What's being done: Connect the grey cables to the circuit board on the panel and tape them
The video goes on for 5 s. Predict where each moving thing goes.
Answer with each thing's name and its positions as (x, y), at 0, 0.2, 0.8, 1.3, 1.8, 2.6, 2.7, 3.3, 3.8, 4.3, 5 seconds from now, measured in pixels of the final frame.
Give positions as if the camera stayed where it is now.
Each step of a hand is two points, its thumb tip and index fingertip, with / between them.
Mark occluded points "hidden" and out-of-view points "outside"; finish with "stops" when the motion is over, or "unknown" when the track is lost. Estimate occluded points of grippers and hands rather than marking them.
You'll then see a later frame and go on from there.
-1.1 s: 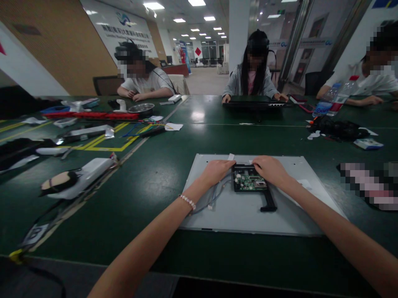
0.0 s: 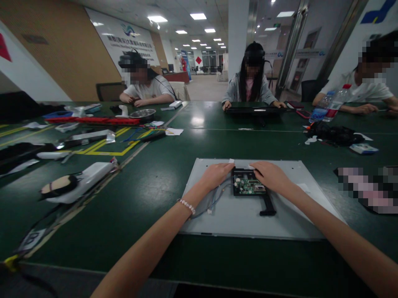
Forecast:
long white tape strip: (231, 161) (234, 159) (239, 171) (239, 180) (231, 185) (222, 189) (223, 191) (225, 194) (228, 195) (228, 196) (217, 191)
left hand: (226, 172)/(235, 167) (225, 164)/(231, 160) (231, 173)/(232, 169) (230, 178)/(233, 174) (223, 180)/(228, 177) (223, 185)/(227, 184) (224, 188)/(227, 187) (224, 195)/(220, 191) (224, 196)/(220, 190) (227, 198)/(222, 187) (212, 161)/(209, 163)
right hand: (256, 171)/(250, 166) (257, 173)/(250, 167) (251, 181)/(243, 171) (251, 184)/(243, 184) (245, 191)/(237, 189) (232, 202)/(226, 198) (232, 203)/(225, 199) (233, 220)/(225, 209) (233, 224)/(228, 215) (284, 177)/(279, 170) (292, 182)/(290, 170)

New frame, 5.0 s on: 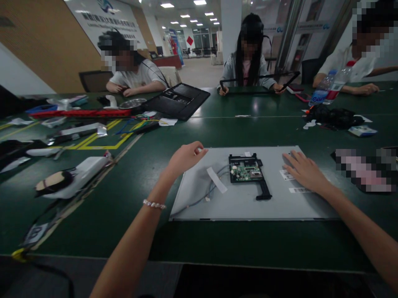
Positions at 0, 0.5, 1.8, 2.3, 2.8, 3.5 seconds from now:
grey metal display panel: (255, 182) (243, 182) (184, 172) (174, 167) stops
circuit board in black bracket: (246, 171) (246, 171) (246, 171) (246, 171) (246, 171) (171, 150)
left hand: (207, 151)/(204, 153) (214, 156)/(213, 154) (237, 179)/(245, 166) (230, 173)/(240, 167) (209, 159)/(213, 150) (182, 149)/(177, 148)
right hand: (287, 167)/(285, 156) (275, 166)/(275, 156) unknown

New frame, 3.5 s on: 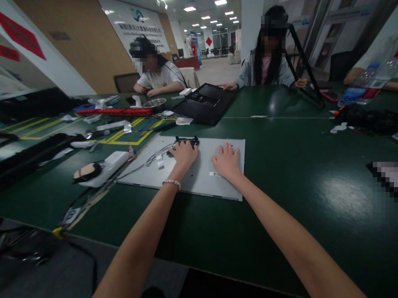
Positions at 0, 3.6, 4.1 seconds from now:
long white tape strip: (160, 161) (163, 139) (182, 128)
left hand: (196, 147)/(191, 145) (154, 136)/(151, 136) (181, 133)/(180, 133)

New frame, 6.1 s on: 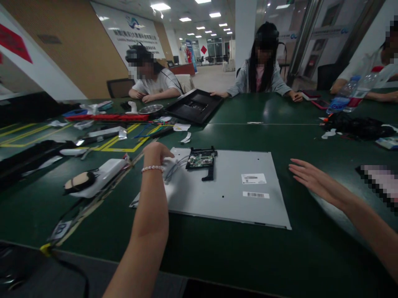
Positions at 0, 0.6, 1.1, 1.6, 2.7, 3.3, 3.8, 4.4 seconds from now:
grey metal display panel: (215, 185) (246, 192) (269, 191) stops
circuit board in black bracket: (201, 161) (201, 161) (201, 161) (201, 161) (201, 161) (201, 161) (249, 163) (254, 167)
left hand: (184, 154)/(169, 161) (204, 159)/(190, 162) (223, 161)/(205, 170) (229, 163)/(213, 164) (226, 161)/(208, 167) (224, 160)/(209, 166) (237, 169)/(235, 149) (243, 175)/(242, 156)
right hand: (302, 168)/(293, 160) (326, 158)/(309, 156) (309, 172)/(311, 160) (306, 177)/(306, 164) unknown

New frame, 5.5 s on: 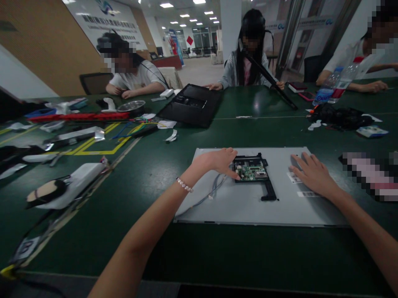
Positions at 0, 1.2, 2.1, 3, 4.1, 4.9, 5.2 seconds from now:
long white tape strip: (172, 136) (172, 136) (173, 134) (174, 134) (176, 135) (176, 135) (194, 131)

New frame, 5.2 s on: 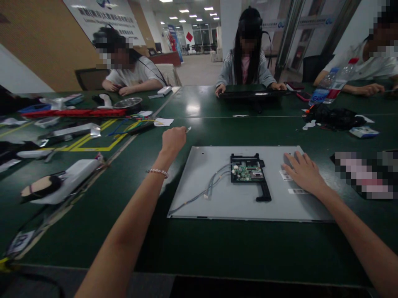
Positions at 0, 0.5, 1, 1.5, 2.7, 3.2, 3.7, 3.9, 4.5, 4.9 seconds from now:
long white tape strip: (188, 129) (219, 159) (219, 167) (217, 167) hidden hidden (226, 176) (225, 175) (220, 172) (217, 178)
short white tape strip: hidden hidden hidden (221, 162) (248, 155) stops
left hand: (185, 132)/(184, 135) (212, 167)/(214, 167) (213, 175)/(214, 173) (213, 172)/(213, 171) (210, 170)/(213, 168) (210, 169)/(214, 165) (220, 179)/(225, 175) (221, 182)/(229, 177) (203, 164)/(208, 154) (208, 169)/(214, 166)
right hand: (285, 166)/(287, 155) (277, 167)/(272, 153) (229, 172)/(219, 164) (227, 167)/(222, 168) (254, 158)/(249, 157) (253, 157)/(249, 159) (227, 180)/(217, 170) (224, 186)/(215, 173) (228, 177)/(222, 177) (226, 185)/(219, 187)

